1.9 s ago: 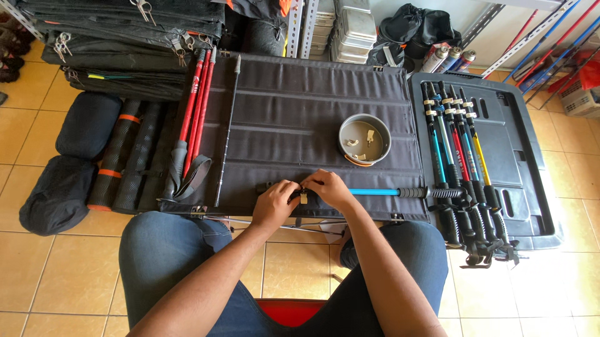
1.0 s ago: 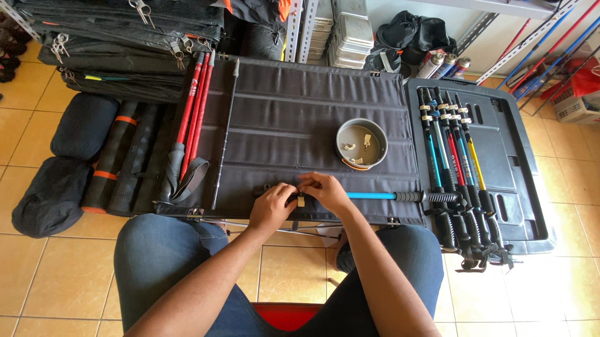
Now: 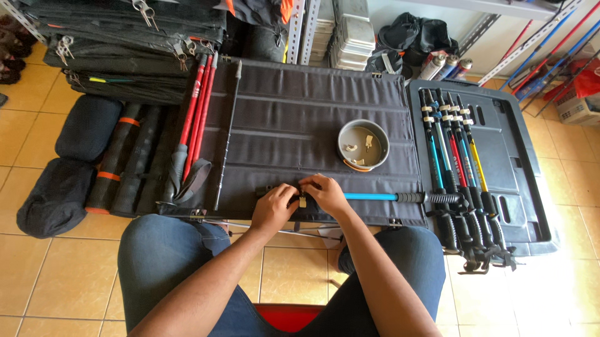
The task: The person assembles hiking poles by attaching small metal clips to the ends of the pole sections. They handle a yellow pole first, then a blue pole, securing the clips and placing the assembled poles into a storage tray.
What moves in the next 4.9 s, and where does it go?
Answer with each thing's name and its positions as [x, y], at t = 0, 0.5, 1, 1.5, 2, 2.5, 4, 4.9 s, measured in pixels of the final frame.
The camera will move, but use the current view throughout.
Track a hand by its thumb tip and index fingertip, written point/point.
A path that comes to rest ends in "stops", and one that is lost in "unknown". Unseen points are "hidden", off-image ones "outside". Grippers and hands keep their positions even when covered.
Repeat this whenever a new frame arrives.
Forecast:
small cream clip: [302, 201] [302, 200] [302, 199] [303, 199] [303, 199] [303, 199] [303, 200] [304, 189]
right hand: [305, 183]/[301, 181] [303, 187]/[302, 183] [305, 187]/[300, 182] [305, 185]/[302, 182] [303, 189]/[300, 183] [303, 186]/[301, 182] [303, 187]/[303, 184] [313, 196]/[314, 187]

